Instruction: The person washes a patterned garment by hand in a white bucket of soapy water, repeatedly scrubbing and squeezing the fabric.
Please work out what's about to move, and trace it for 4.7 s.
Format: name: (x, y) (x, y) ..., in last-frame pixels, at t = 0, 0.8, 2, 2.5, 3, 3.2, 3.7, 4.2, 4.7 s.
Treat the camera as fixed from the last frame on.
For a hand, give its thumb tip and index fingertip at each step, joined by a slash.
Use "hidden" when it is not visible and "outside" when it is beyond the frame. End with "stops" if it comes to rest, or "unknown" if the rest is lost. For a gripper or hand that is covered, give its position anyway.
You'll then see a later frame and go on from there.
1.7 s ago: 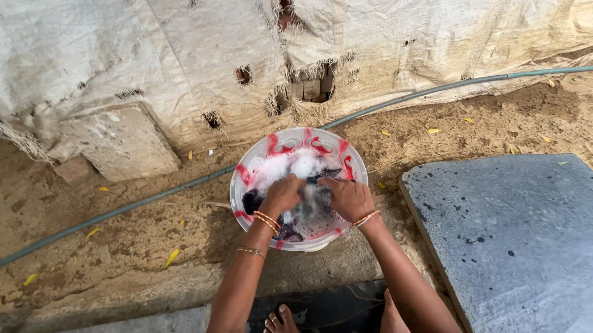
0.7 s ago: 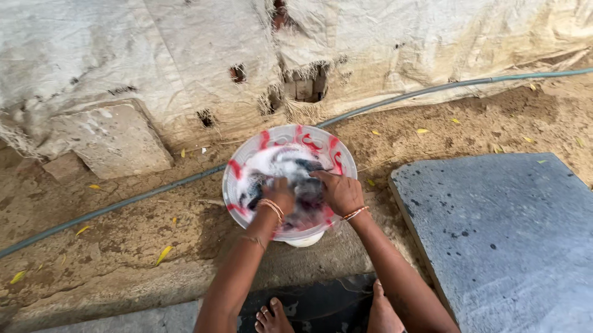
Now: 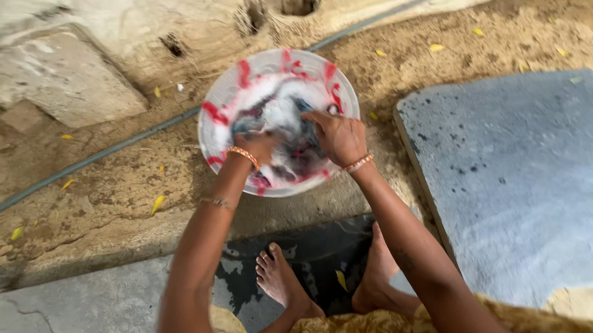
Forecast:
dark patterned garment: (289, 141) (291, 146) (309, 193) (293, 171) (286, 161) (290, 157) (295, 164) (300, 166) (302, 166)
left hand: (273, 159)/(276, 145) (272, 163)/(279, 155) (284, 188)/(290, 172) (278, 181)/(271, 157) (261, 161)/(267, 156) (259, 167)/(264, 169) (265, 176)/(270, 169) (265, 183)/(277, 166) (265, 178)/(269, 166)
right hand: (318, 123)/(306, 115) (318, 131)/(307, 121) (334, 168)/(323, 166) (315, 178)/(308, 167) (306, 163)/(299, 152) (301, 157)/(296, 139) (302, 163)/(289, 150) (301, 154)/(296, 145) (306, 155)/(301, 149)

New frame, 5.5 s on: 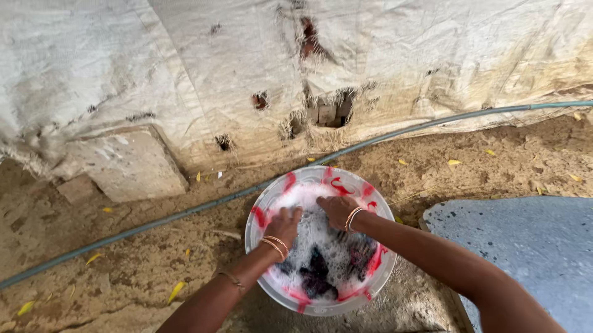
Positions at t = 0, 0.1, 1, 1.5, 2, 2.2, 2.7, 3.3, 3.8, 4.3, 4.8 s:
dark patterned garment: (326, 254) (325, 245) (326, 252) (325, 233) (313, 216) (328, 236) (326, 247) (319, 241) (316, 238) (325, 189) (336, 229)
left hand: (289, 227)/(295, 210) (286, 236)/(288, 215) (300, 263)/(304, 247) (293, 224)/(309, 198) (274, 201)/(267, 191) (298, 230)/(306, 203) (296, 248)/(297, 230) (310, 244)/(309, 215) (295, 240)/(297, 213) (272, 178)/(278, 159) (310, 229)/(314, 212)
right hand: (331, 216)/(322, 199) (337, 222)/(325, 205) (340, 253)/(325, 235) (338, 222)/(324, 208) (343, 196)/(348, 179) (337, 224)/(334, 196) (344, 235)/(339, 219) (339, 227)/(321, 204) (341, 217)/(331, 203) (351, 140)/(351, 129) (341, 201)/(339, 190)

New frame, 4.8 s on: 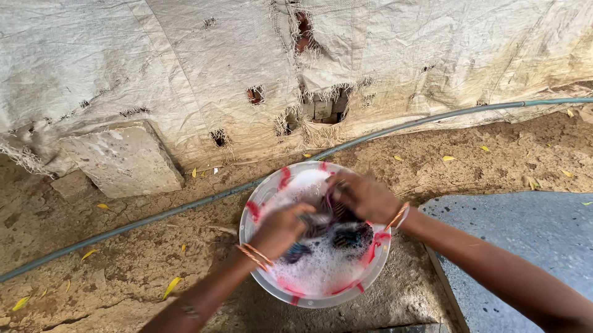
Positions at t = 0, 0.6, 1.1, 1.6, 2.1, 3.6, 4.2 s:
dark patterned garment: (329, 227) (322, 234) (316, 207) (316, 239) (314, 208) (329, 215) (315, 189)
left hand: (303, 226)/(307, 210) (297, 245)/(298, 219) (286, 224)/(286, 198) (296, 255)/(294, 240) (273, 206)/(268, 191) (316, 271)/(303, 257) (243, 162)/(246, 153)
right hand: (333, 199)/(332, 188) (341, 228)/(330, 208) (346, 200)/(332, 182) (338, 248)/(328, 232) (366, 185)/(356, 174) (347, 180)/(339, 163) (373, 144)/(364, 141)

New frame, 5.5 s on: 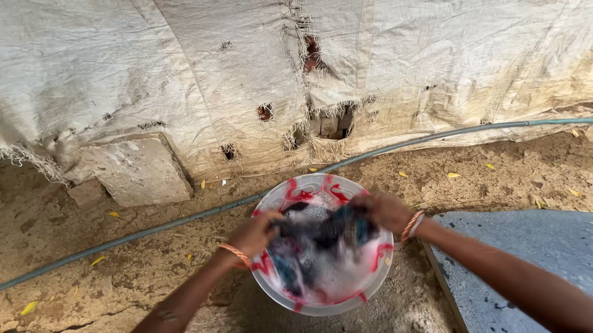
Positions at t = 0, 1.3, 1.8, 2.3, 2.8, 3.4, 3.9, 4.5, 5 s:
dark patterned garment: (320, 236) (319, 251) (323, 245) (326, 190) (319, 234) (315, 238) (318, 252) (320, 239) (314, 250)
left hand: (275, 235)/(285, 227) (311, 247)/(305, 226) (299, 236)/(298, 219) (265, 173)/(267, 169) (288, 217)/(289, 218) (304, 280)/(302, 276) (295, 248)/(293, 235) (269, 192)/(269, 187) (304, 245)/(301, 216)
right hand: (357, 215)/(352, 209) (333, 251)/(315, 227) (335, 219)/(336, 212) (368, 133)/(365, 136) (337, 211)/(334, 206) (341, 282)/(321, 255) (355, 251)/(334, 235) (361, 183)/(350, 178) (324, 240)/(310, 213)

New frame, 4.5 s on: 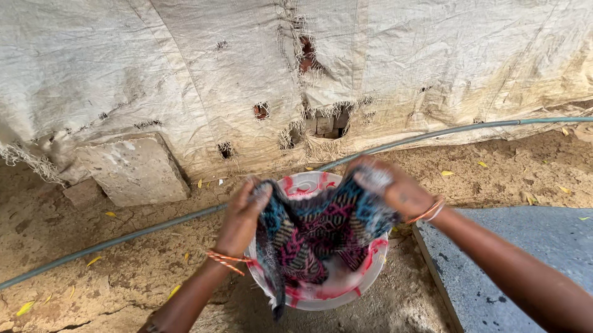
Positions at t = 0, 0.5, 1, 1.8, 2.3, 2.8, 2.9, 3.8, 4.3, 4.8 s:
dark patterned garment: (317, 231) (312, 246) (319, 261) (314, 184) (323, 241) (320, 236) (315, 230) (318, 236) (325, 245) (324, 223)
left hand: (267, 187)/(267, 183) (301, 241)/(298, 213) (296, 233)/(297, 222) (266, 162)/(265, 160) (303, 236)/(304, 216) (298, 227)/(292, 218) (293, 215)/(289, 210) (315, 255)/(304, 236) (317, 271)/(316, 257) (286, 236)/(287, 228)
right hand: (356, 177)/(346, 173) (321, 236)/(308, 209) (344, 245)/(345, 244) (365, 152)/(360, 149) (323, 242)/(318, 208) (334, 219)/(324, 212) (340, 200)/(329, 202) (331, 226)/(325, 191) (324, 241)/(319, 229) (341, 198)/(329, 188)

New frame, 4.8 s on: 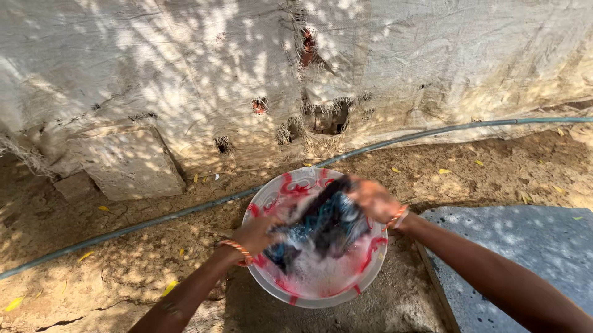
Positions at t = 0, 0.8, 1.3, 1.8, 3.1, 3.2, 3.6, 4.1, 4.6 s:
dark patterned garment: (322, 225) (312, 208) (310, 230) (319, 242) (319, 207) (313, 207) (317, 223) (320, 235) (320, 224)
left hand: (282, 238)/(283, 229) (266, 180)/(269, 173) (309, 242)/(306, 212) (296, 237)/(290, 224) (244, 201)/(261, 181) (260, 194)/(273, 181) (306, 246)/(298, 219) (292, 243)/(287, 238) (291, 271)/(296, 242)
right hand: (340, 200)/(328, 189) (347, 178)/(333, 159) (320, 233)/(311, 202) (336, 234)/(329, 216) (357, 177)/(351, 154) (344, 189)/(341, 169) (317, 246)/(302, 213) (321, 237)/(317, 220) (329, 205)/(321, 189)

